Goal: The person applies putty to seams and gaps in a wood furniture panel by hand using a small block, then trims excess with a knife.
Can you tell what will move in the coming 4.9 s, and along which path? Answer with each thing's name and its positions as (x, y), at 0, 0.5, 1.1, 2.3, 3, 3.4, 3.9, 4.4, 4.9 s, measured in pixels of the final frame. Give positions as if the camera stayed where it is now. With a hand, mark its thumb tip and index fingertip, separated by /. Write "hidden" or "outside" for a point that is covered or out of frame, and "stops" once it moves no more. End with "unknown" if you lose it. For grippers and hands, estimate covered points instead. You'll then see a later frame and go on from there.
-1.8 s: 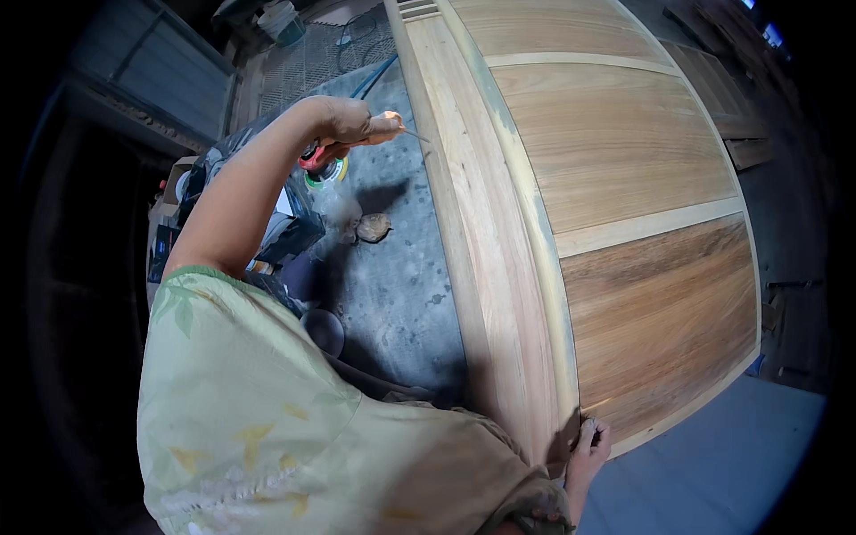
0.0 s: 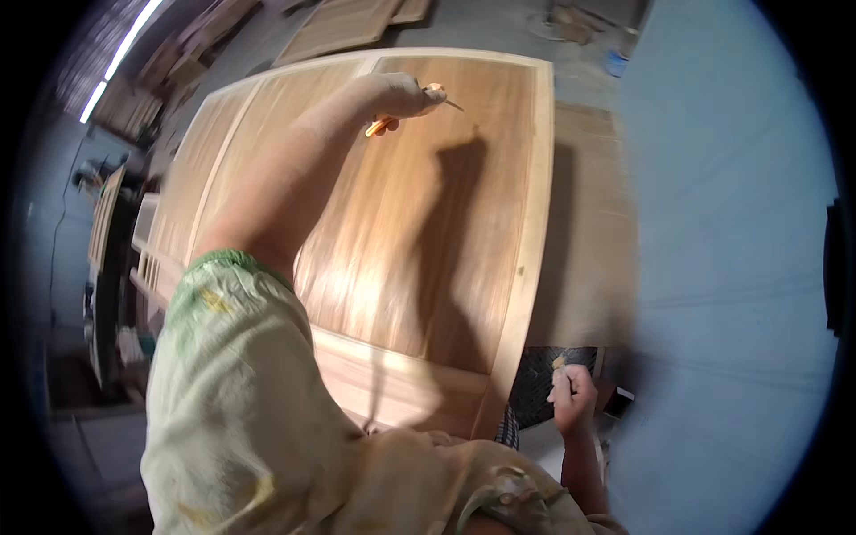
orange air blow gun with metal nozzle and hose: (428, 95) (238, 311) (244, 332) stops
small grey block: (559, 364) (455, 354) (299, 289) (303, 282) (300, 249) (299, 247) (292, 299) (281, 312) (295, 289)
left hand: (447, 95)/(405, 120) (237, 308)/(220, 338) (255, 337)/(231, 338) stops
right hand: (556, 376)/(556, 378) (458, 362)/(462, 364) (309, 293)/(300, 287) (313, 284)/(306, 282) (310, 247)/(302, 246) (308, 244)/(301, 244) (302, 296)/(294, 295) (294, 314)/(280, 312) (305, 292)/(296, 287)

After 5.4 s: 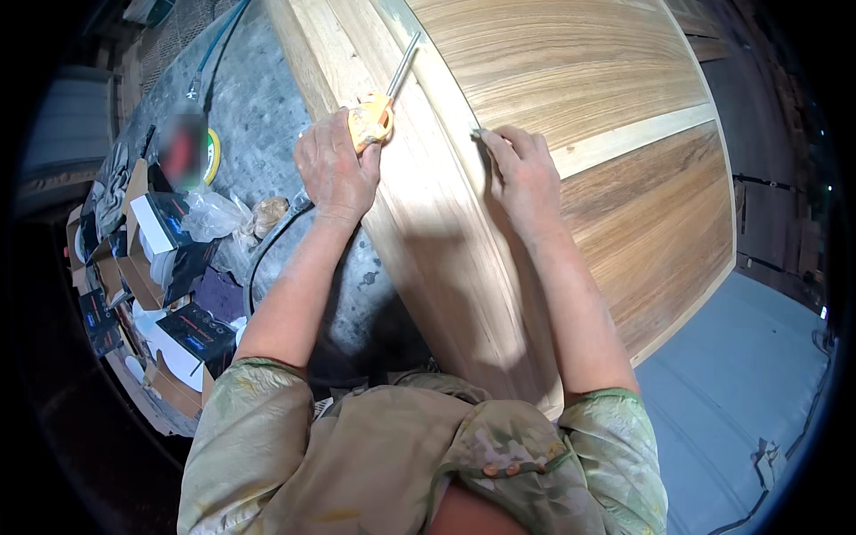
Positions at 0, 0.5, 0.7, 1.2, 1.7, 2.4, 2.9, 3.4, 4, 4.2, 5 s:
orange air blow gun with metal nozzle and hose: (372, 122) (371, 124) (372, 118) (366, 113) (491, 380) (525, 386) (523, 386) (528, 381) (551, 344) (547, 337) (641, 362)
small grey block: (477, 132) (465, 113) (486, 140) (595, 376) (577, 399) (578, 399) (584, 378) (584, 379) (584, 378) (583, 374) (642, 369)
left hand: (372, 144)/(346, 111) (370, 149)/(345, 112) (371, 141)/(348, 107) (371, 140)/(352, 106) (476, 394)/(479, 360) (510, 406)/(516, 376) (513, 406)/(514, 377) (518, 400)/(519, 369) (547, 362)/(542, 335) (541, 352)/(537, 332) (642, 379)/(629, 355)
right hand: (497, 160)/(488, 137) (488, 133)/(471, 117) (511, 142)/(497, 134) (593, 385)/(595, 375) (578, 412)/(581, 404) (573, 411)/(580, 405) (582, 388)/(584, 382) (580, 391)/(581, 384) (583, 389)/(585, 382) (585, 385)/(585, 377) (645, 377)/(643, 371)

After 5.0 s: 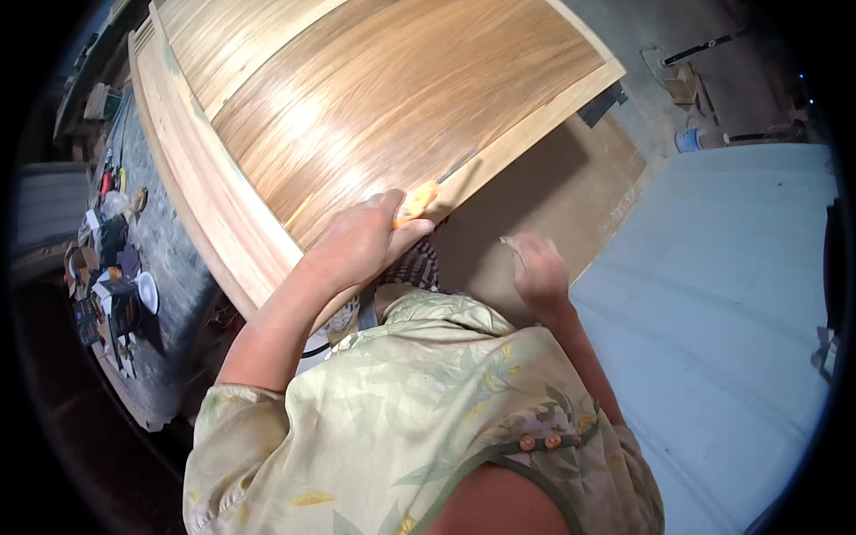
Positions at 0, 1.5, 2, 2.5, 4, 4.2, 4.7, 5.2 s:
orange air blow gun with metal nozzle and hose: (417, 202) (481, 279) (504, 243) (554, 154) outside outside outside outside
small grey block: (506, 241) (588, 78) (584, 82) (610, 77) (602, 22) (597, 5) outside outside
left hand: (424, 224)/(397, 200) (509, 288)/(471, 269) (531, 254)/(488, 228) (579, 168)/(539, 147) outside outside/(456, 2) outside/(440, 21) outside/(411, 12)
right hand: (521, 252)/(513, 245) (600, 87)/(591, 78) (598, 90)/(588, 83) (621, 82)/(612, 76) (609, 26)/(601, 23) (606, 7)/(599, 5) outside outside

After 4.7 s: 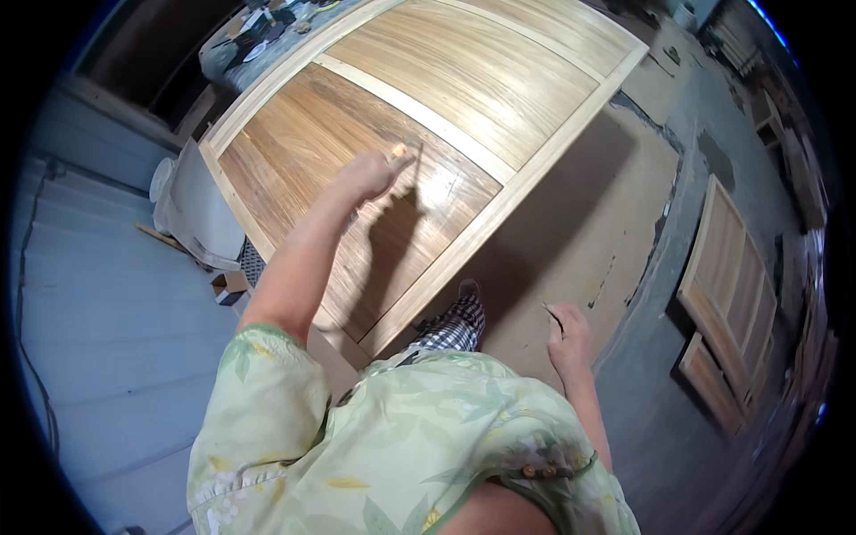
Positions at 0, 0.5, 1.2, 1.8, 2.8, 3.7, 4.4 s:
orange air blow gun with metal nozzle and hose: (396, 154) (417, 157) (406, 194) (406, 193) (403, 189) (325, 90) (389, 122)
small grey block: (547, 306) (546, 208) (500, 188) (483, 159) (458, 140) (435, 111) (473, 100)
left hand: (408, 155)/(377, 180) (428, 171)/(399, 158) (420, 208)/(386, 183) (421, 208)/(387, 184) (421, 204)/(382, 182) (344, 88)/(326, 112) (400, 116)/(377, 144)
right hand: (556, 322)/(550, 309) (559, 224)/(551, 210) (520, 199)/(505, 188) (505, 167)/(489, 156) (485, 151)/(462, 137) (457, 112)/(440, 106) (488, 102)/(476, 96)

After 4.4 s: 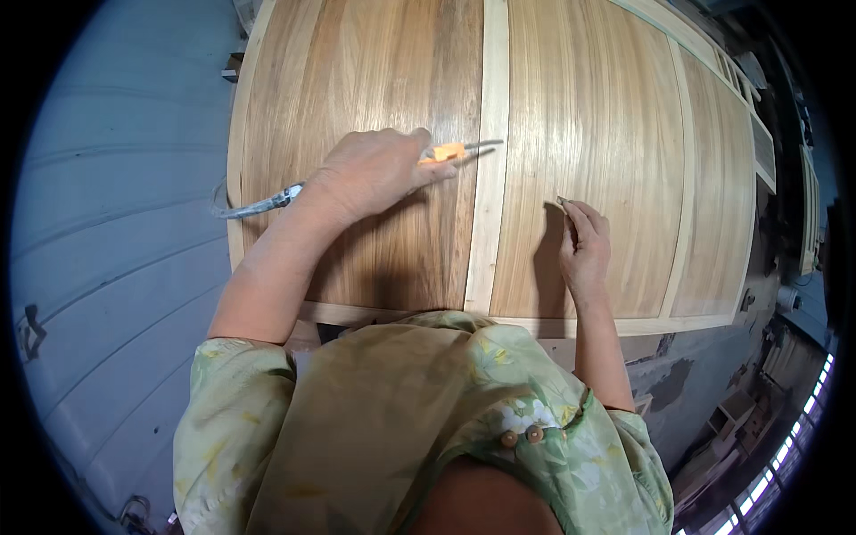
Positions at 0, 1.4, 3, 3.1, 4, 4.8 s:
orange air blow gun with metal nozzle and hose: (443, 155) (539, 341) (653, 286) (653, 285) (635, 270) (641, 261)
small grey block: (560, 201) (575, 349) (654, 304) (654, 301) (645, 271) (657, 253)
left hand: (455, 171)/(409, 159) (541, 360)/(511, 338) (654, 303)/(629, 288) (654, 303)/(629, 287) (641, 291)/(610, 280) (646, 281)/(617, 267)
right hand: (568, 221)/(566, 204) (577, 362)/(578, 354) (653, 314)/(656, 306) (653, 312)/(656, 303) (649, 287)/(650, 274) (659, 273)/(659, 259)

